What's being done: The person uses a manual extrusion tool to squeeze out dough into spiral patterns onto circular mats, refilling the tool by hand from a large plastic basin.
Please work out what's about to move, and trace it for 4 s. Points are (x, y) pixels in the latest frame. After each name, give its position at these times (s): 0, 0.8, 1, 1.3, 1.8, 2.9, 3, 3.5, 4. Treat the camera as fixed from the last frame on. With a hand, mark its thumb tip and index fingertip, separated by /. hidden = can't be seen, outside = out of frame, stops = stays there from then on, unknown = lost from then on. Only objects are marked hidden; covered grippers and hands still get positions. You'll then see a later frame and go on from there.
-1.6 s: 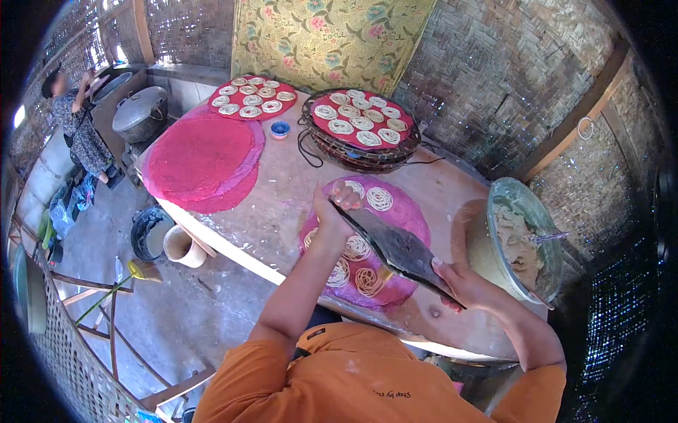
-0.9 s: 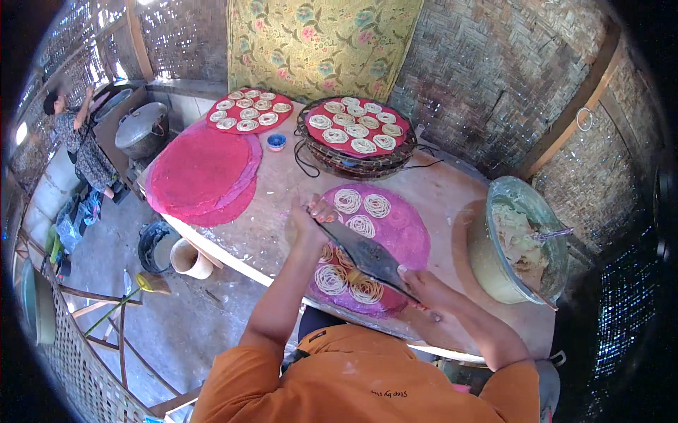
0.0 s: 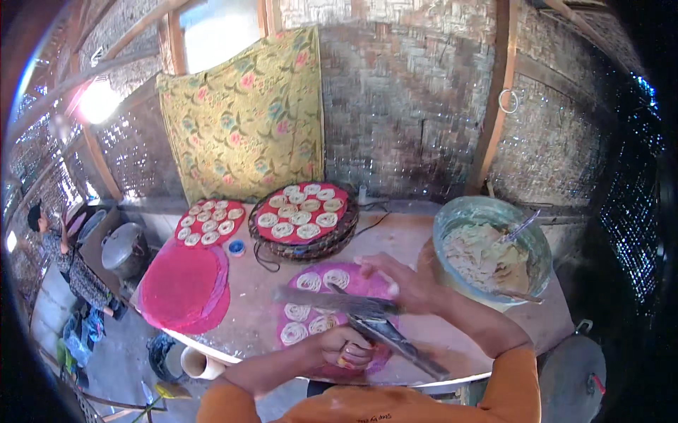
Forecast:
wooden extruder barrel with brass nozzle: (381, 332) (304, 265) (286, 221) (232, 212) (207, 204) (249, 234) (242, 235) (320, 229) (324, 238)
wooden extruder plunger with white peg: (339, 302) (470, 244) (407, 215) (312, 217) (288, 273) (290, 257) (284, 263) (354, 248) hidden
wooden dough spatula: (514, 294) (514, 294) (514, 294) (502, 292) (497, 254) (493, 241) (481, 246) (498, 277) (475, 271)
left hand: (374, 354)/(386, 355) (329, 276)/(331, 269) (320, 221)/(313, 200) (234, 235)/(241, 212) (216, 207)/(222, 200) (268, 246)/(256, 230) (264, 249)/(252, 233) (336, 239)/(329, 218) (367, 249)/(364, 224)
right hand: (377, 295)/(364, 271) (545, 193)/(532, 196) (471, 218)/(449, 215) (506, 291)/(511, 290) (511, 270)/(503, 266) (496, 258)/(489, 250) (485, 258)/(478, 250) (502, 289)/(495, 280) (476, 278)/(472, 274)

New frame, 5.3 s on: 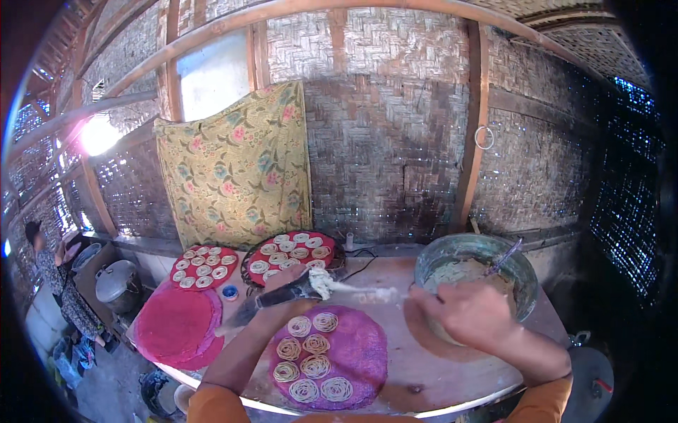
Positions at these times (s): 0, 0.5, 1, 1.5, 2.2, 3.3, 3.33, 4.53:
wooden extruder barrel with brass nozzle: (310, 284) (305, 284) (295, 282) (342, 310) (330, 276) (263, 254) (268, 254) (350, 351)
wooden extruder plunger with white peg: (243, 314) (238, 312) (254, 313) (270, 314) (271, 303) (330, 320) (339, 326) (381, 329)
wooden dough spatula: (387, 294) (381, 299) (366, 300) (377, 319) (377, 288) (499, 320) stops
left hand: (325, 301)/(315, 276) (316, 296)/(304, 274) (314, 291)/(305, 273) (348, 315)/(339, 301) (336, 284)/(327, 276) (285, 264)/(285, 258) (289, 264)/(290, 260) (364, 371)/(368, 354)
right hand: (440, 312)/(419, 293) (436, 318)/(418, 299) (429, 321)/(411, 301) (407, 335)/(390, 319) (400, 320)/(394, 304) (435, 319)/(432, 309) (426, 316)/(412, 314) (408, 315)/(385, 337)

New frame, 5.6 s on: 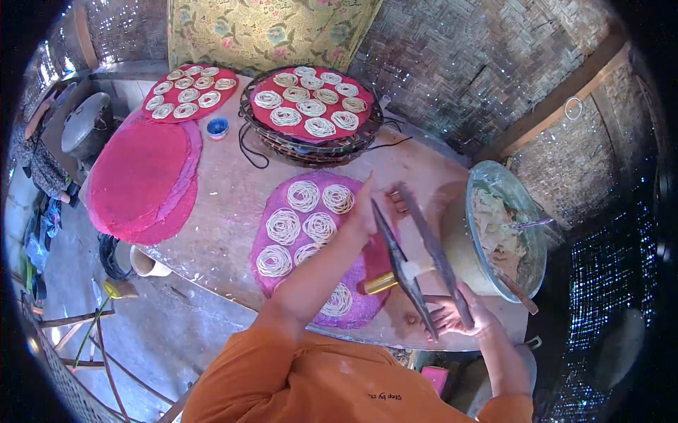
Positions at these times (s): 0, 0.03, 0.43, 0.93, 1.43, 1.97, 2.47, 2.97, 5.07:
wooden extruder barrel with brass nozzle: (403, 273) (399, 271) (395, 260) (397, 263) (387, 262) (372, 236) (371, 233) (369, 233) (389, 200)
wooden extruder plunger with white peg: (436, 259) (433, 258) (427, 247) (427, 251) (408, 252) (388, 219) (389, 217) (383, 221) (399, 191)
left hand: (373, 171)/(403, 180) (369, 174)/(398, 182) (350, 152)/(376, 162) (348, 151)/(371, 161) (345, 161)/(362, 174) (313, 136)/(326, 146) (306, 130)/(317, 141) (311, 139)/(322, 153) (333, 117)/(339, 129)
right hand: (463, 278)/(423, 302) (459, 278)/(422, 302) (455, 274)/(430, 289) (455, 280)/(433, 294) (433, 279)/(420, 300) (417, 240)/(409, 273) (418, 237)/(415, 268) (409, 243)/(407, 265) (427, 203)/(428, 236)

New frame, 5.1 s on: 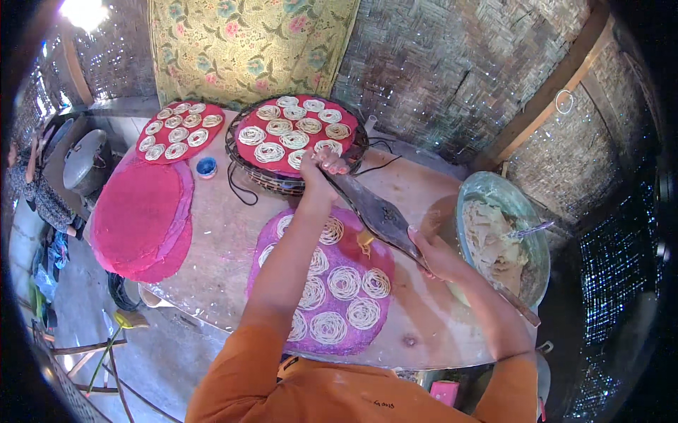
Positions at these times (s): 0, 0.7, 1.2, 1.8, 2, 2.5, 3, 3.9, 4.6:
wooden extruder barrel with brass nozzle: (375, 228) (379, 238) (393, 231) (389, 225) (392, 229) (407, 223) (421, 224) (418, 227) (416, 221)
wooden extruder plunger with white peg: (385, 218) (389, 227) (401, 218) (401, 211) (405, 220) (421, 219) (436, 228) (432, 234) (417, 217)
left hand: (314, 149)/(320, 161) (314, 158)/(317, 172) (339, 161)/(358, 168) (371, 223)/(371, 218) (364, 246)/(359, 230) (338, 256)/(333, 229) (208, 284)/(204, 277) (236, 300)/(233, 293) (178, 273)/(175, 265)
right hand: (413, 229)/(418, 261) (418, 237)/(426, 265) (429, 236)/(430, 254) (426, 235)/(428, 247) (426, 244)/(423, 257) (424, 249)/(417, 265) (433, 248)/(422, 259) (410, 286)/(407, 287) (227, 191)/(233, 188)

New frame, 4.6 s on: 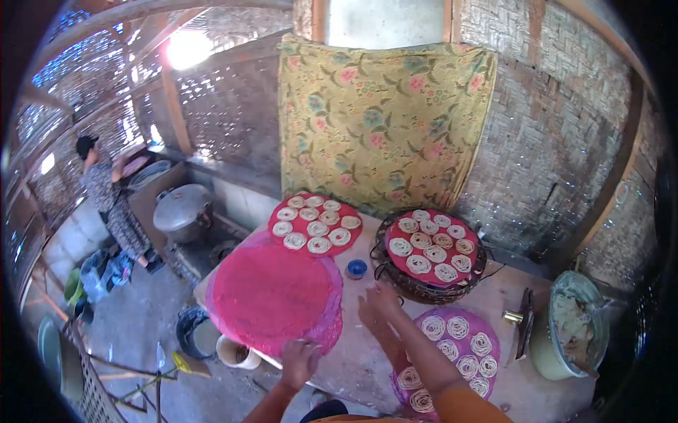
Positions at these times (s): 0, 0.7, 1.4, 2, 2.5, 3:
small blue cup: (357, 269) (410, 210) (434, 209) (480, 243) (477, 236) (477, 236)
left hand: (318, 355)/(319, 347) (290, 340)/(290, 333) unknown
right hand: (372, 289)/(375, 287) (418, 212)/(420, 211) (442, 212)/(442, 213) (489, 247)/(491, 250) (379, 333)/(377, 331) (323, 380)/(317, 376)

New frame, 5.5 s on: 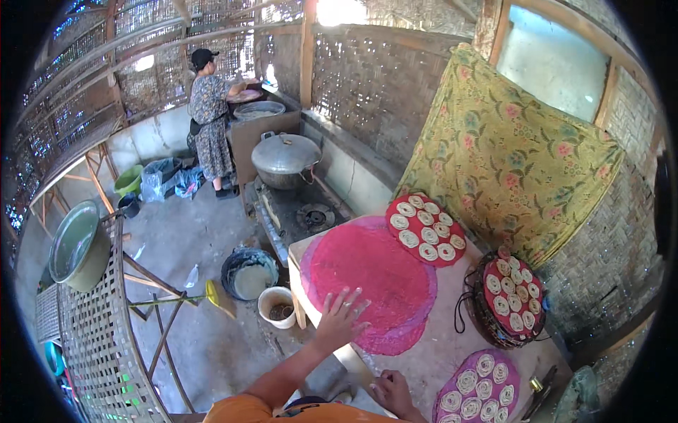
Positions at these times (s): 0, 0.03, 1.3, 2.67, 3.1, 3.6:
left hand: (365, 324)/(362, 301) (366, 322)/(364, 300) (325, 255)/(325, 246) (376, 232)/(386, 217) (401, 389)/(422, 384) (407, 380)/(418, 375)
right hand: (374, 388)/(377, 382) (373, 388)/(376, 383) (393, 400)/(400, 393) (386, 368)/(393, 371) outside outside

